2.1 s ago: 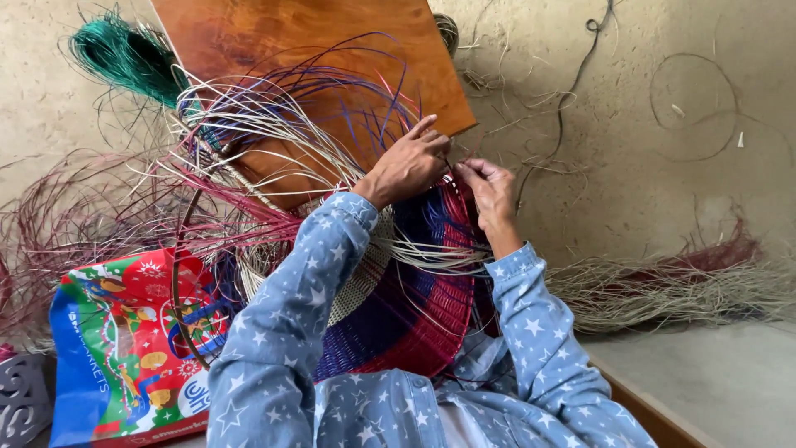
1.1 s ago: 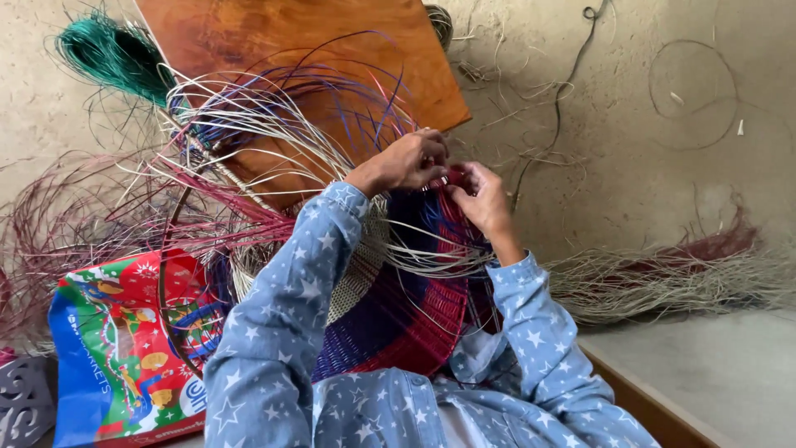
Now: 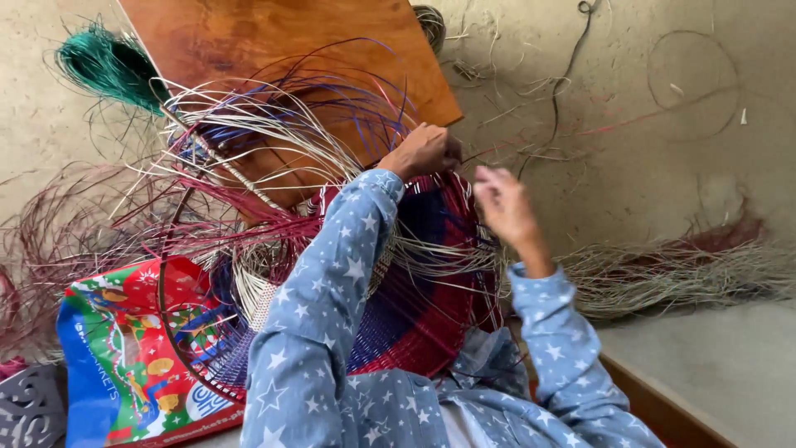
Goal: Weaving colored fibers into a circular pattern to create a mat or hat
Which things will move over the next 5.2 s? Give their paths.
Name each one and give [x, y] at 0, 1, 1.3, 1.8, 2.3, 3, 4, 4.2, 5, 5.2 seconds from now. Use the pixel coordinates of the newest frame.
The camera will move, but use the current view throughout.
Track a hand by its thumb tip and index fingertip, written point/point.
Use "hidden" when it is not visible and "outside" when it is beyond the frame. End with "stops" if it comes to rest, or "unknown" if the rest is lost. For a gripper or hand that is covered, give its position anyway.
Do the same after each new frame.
red, blue and cream woven fan: [358, 284] [364, 284] [367, 284] [349, 284] [336, 288] [331, 280] [382, 267] [380, 261] stops
left hand: [456, 166]/[455, 160] [447, 174]/[440, 172] [444, 180]/[442, 175] [384, 199]/[382, 197] [80, 230]/[78, 232] [169, 295]/[160, 292] [224, 317]/[189, 312] [290, 237]/[272, 226] [327, 201]/[324, 199] [321, 206]/[320, 206]
right hand: [487, 183]/[482, 171] [454, 186]/[448, 175] [453, 188]/[451, 173] [454, 186]/[459, 168] [459, 189]/[460, 170] [478, 186]/[485, 172] [428, 243]/[426, 232] [420, 256]/[414, 246] [349, 206]/[345, 201] [333, 175]/[334, 150]

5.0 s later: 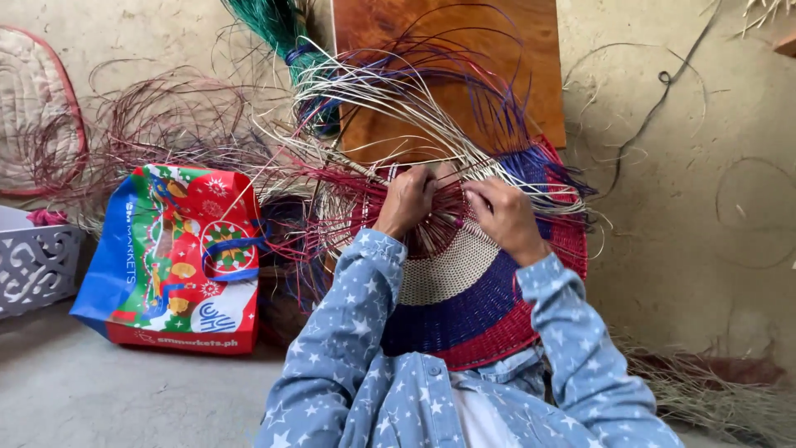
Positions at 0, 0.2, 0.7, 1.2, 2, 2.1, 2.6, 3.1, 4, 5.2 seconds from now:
red, blue and cream woven fan: [460, 255] [455, 256] [454, 259] [461, 258] [463, 260] [463, 259] [462, 265] [446, 265] [454, 256] [453, 257]
left hand: [435, 185]/[433, 183] [431, 187]/[429, 186] [428, 187]/[423, 193] [434, 193]/[429, 192] [435, 194]/[432, 191] [433, 192]/[430, 190] [435, 193]/[433, 191] [366, 147]/[359, 149] [440, 171]/[436, 173] [448, 177]/[441, 182]
right hand: [469, 196]/[466, 190] [451, 166]/[459, 146] outside [513, 133]/[526, 117] outside [792, 346]/outside [520, 192]/[510, 185] [451, 172]/[450, 168] [458, 171]/[450, 169] [449, 163]/[460, 164]

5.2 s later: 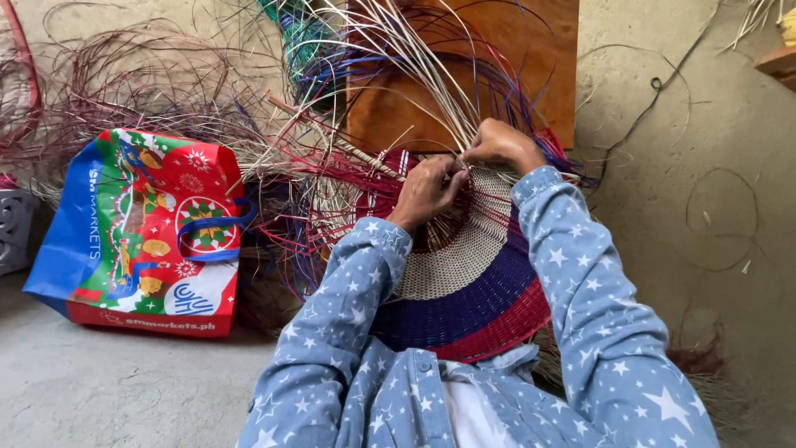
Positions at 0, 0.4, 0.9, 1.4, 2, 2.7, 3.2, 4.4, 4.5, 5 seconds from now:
red, blue and cream woven fan: [460, 255] [463, 256] [464, 254] [469, 254] [465, 256] [467, 256] [466, 250] [465, 253] [465, 253] [482, 245]
left hand: [467, 174]/[458, 178] [467, 177]/[460, 179] [467, 175]/[463, 179] [439, 199]/[432, 199] [456, 232]/[450, 230] [278, 336]/[269, 320] [436, 168]/[423, 163] [319, 292]/[317, 288] [321, 293]/[320, 291] [330, 292]/[332, 289]
right hand: [462, 158]/[472, 159] [456, 136]/[464, 139] [460, 150]/[460, 148] [452, 195]/[447, 171] [430, 214]/[430, 190] [441, 204]/[446, 179] [446, 202]/[449, 194] [437, 193]/[444, 174] [439, 194]/[447, 174] [372, 265]/[370, 259]

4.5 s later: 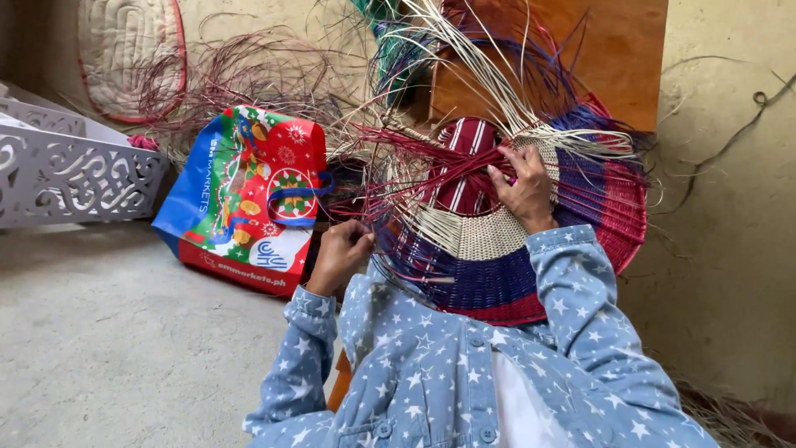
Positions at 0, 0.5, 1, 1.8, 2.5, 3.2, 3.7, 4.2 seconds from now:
red, blue and cream woven fan: [510, 221] [527, 211] [531, 208] [533, 207] [541, 208] [550, 200] [517, 196] [506, 195]
left hand: [372, 238]/[371, 238] [379, 240]/[382, 240] [381, 245]/[385, 243] [388, 248]/[393, 242] [397, 234]/[395, 225] [390, 217]/[396, 216] [404, 219]/[407, 220] [390, 223]/[388, 219]
right hand: [491, 167]/[500, 149] [420, 217]/[419, 212] [396, 246]/[386, 241] [394, 245]/[389, 241] [404, 225]/[411, 233] [358, 280]/[352, 278] [400, 222]/[393, 215] [396, 210]/[403, 218]

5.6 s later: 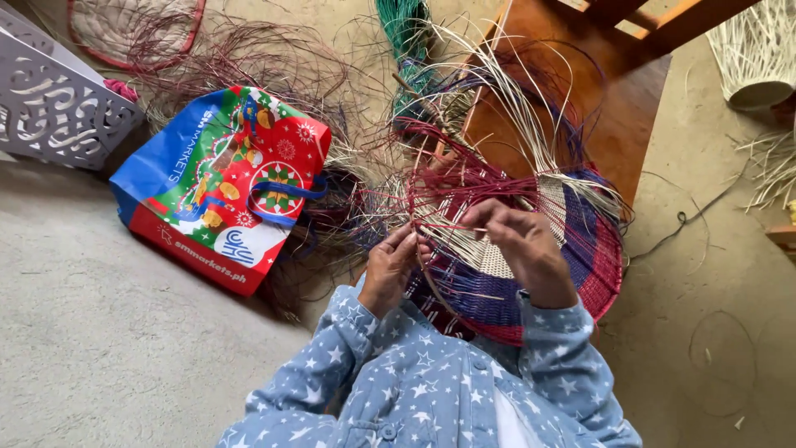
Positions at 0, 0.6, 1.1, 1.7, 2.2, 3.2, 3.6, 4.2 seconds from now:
red, blue and cream woven fan: [522, 236] [521, 243] [521, 242] [519, 240] [522, 243] [538, 248] [528, 248] [542, 247]
left hand: [414, 236]/[416, 223] [453, 241]/[452, 227] [460, 243]/[453, 229] [460, 245]/[452, 229] [458, 242]/[454, 227] [362, 203]/[367, 205] [392, 212]/[400, 219] [425, 223]/[431, 233]
right hand: [488, 227]/[487, 244] [525, 234]/[523, 220] [470, 247]/[474, 255] [466, 246]/[469, 255] [461, 241]/[463, 250] [451, 270]/[458, 290] [445, 265]/[451, 284] [436, 265]/[442, 279]

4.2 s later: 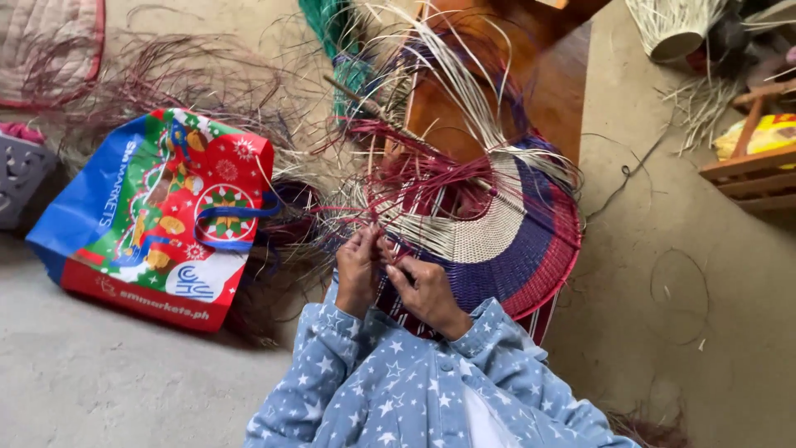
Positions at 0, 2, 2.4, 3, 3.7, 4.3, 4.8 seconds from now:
red, blue and cream woven fan: [485, 227] hidden [436, 191] [441, 228] [470, 242] [470, 252] [459, 247]
right hand: [385, 268]/[395, 280] [524, 261]/[526, 257] [514, 268]/[515, 265] [575, 300]/[576, 301] [581, 290]/[583, 284] [490, 307]/[492, 302] [468, 316]/[480, 296]

